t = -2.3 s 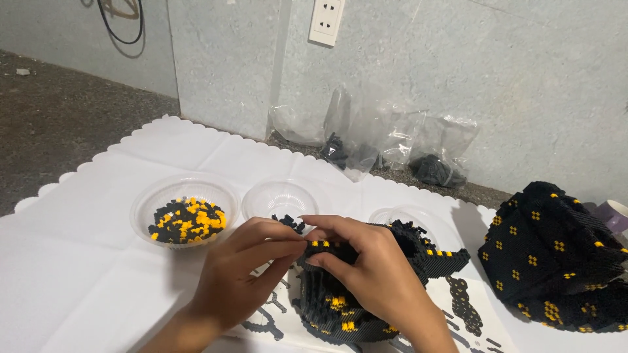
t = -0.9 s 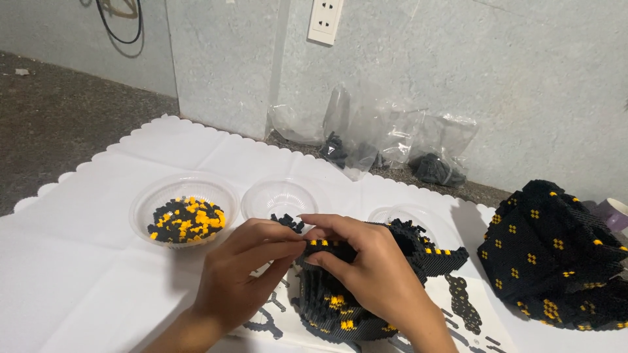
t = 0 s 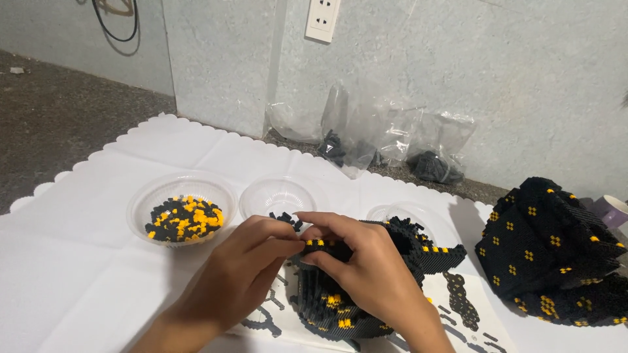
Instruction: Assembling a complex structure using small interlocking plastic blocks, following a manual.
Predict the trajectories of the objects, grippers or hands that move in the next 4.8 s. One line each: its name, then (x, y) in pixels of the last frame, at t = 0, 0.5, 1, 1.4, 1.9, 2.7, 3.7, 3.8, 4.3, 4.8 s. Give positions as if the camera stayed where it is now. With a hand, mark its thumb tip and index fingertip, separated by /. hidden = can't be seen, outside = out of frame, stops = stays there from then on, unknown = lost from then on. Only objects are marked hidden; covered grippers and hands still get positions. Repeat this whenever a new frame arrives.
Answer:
black and yellow block model with protruding ears: (359, 279) (358, 281) (370, 297) (370, 296) (370, 295) (371, 289) stops
left hand: (289, 257)/(298, 251) (292, 255)/(299, 245) (291, 256)/(302, 243) (297, 269)/(304, 260) (303, 280)/(304, 271) (297, 278)/(307, 267) (297, 290)/(309, 271) (296, 291)/(310, 271) (294, 292)/(309, 270) (289, 283)/(306, 264)
right hand: (312, 265)/(300, 219) (310, 271)/(307, 238) (318, 268)/(319, 248) (315, 289)/(322, 275) (325, 289)/(335, 273) (319, 289)/(328, 273) (318, 293)/(325, 274) (318, 294)/(325, 275) (316, 295)/(324, 273) (316, 290)/(322, 267)

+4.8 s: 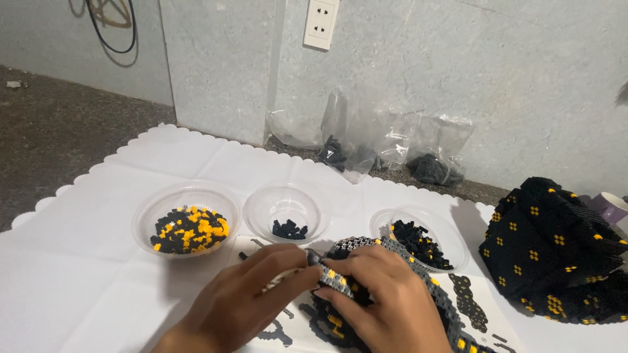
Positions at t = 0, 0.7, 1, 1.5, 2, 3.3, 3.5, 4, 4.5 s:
black and yellow block model with protruding ears: (383, 295) (371, 288) (372, 289) (372, 288) (368, 286) (382, 284) stops
small white plastic hammer: hidden (301, 293) (301, 293) (301, 293) (301, 293) (320, 251) (313, 258) (319, 213) (318, 207)
left hand: (299, 291)/(315, 273) (305, 266)/(316, 250) (301, 267)/(317, 250) (305, 265)/(316, 250) (275, 294)/(282, 269) (271, 271)/(295, 249) (263, 268)/(283, 247) (263, 236)/(287, 213) (260, 250)/(295, 220)
right hand: (326, 297)/(331, 274) (326, 282)/(325, 262) (324, 283)/(318, 260) (323, 281)/(316, 253) (326, 285)/(313, 239) (332, 273)/(322, 239) (327, 273)/(316, 233) (329, 272)/(314, 232) (331, 272)/(331, 251)

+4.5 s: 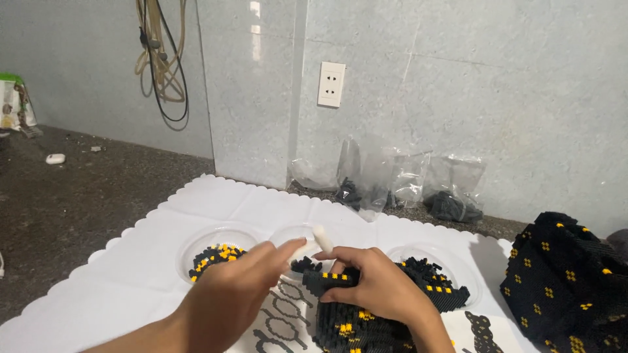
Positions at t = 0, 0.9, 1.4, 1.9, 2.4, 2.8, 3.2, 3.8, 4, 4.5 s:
small white plastic hammer: (315, 243) (345, 248) (360, 251) (345, 273) (340, 268) (348, 238) (351, 234) (335, 254) (319, 237) (318, 271)
left hand: (269, 282)/(295, 255) (292, 287)/(325, 250) (299, 298)/(342, 259) (302, 298)/(332, 253) (299, 293)/(329, 250) (302, 283)/(331, 249) (323, 259)/(344, 224) (311, 253)/(309, 271) (300, 252)/(311, 266) (303, 285)/(332, 286)
right hand: (329, 302)/(329, 283) (357, 319)/(341, 271) (381, 328)/(358, 264) (382, 330)/(354, 266) (382, 328)/(357, 264) (382, 329)/(357, 266) (381, 331)/(355, 264) (379, 332)/(355, 265) (371, 287)/(361, 250) (369, 279)/(367, 280)

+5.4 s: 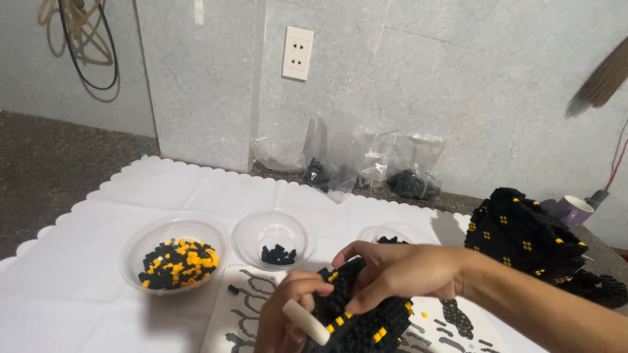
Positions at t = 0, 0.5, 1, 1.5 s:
small white plastic hammer: (304, 324) (318, 339) stops
left hand: (298, 324)/(329, 291) (296, 327)/(329, 291) (297, 324)/(330, 291) (301, 298)/(322, 292)
right hand: (354, 305)/(338, 274) (354, 299)/(344, 268) (356, 300)/(344, 272) (369, 275)/(348, 257)

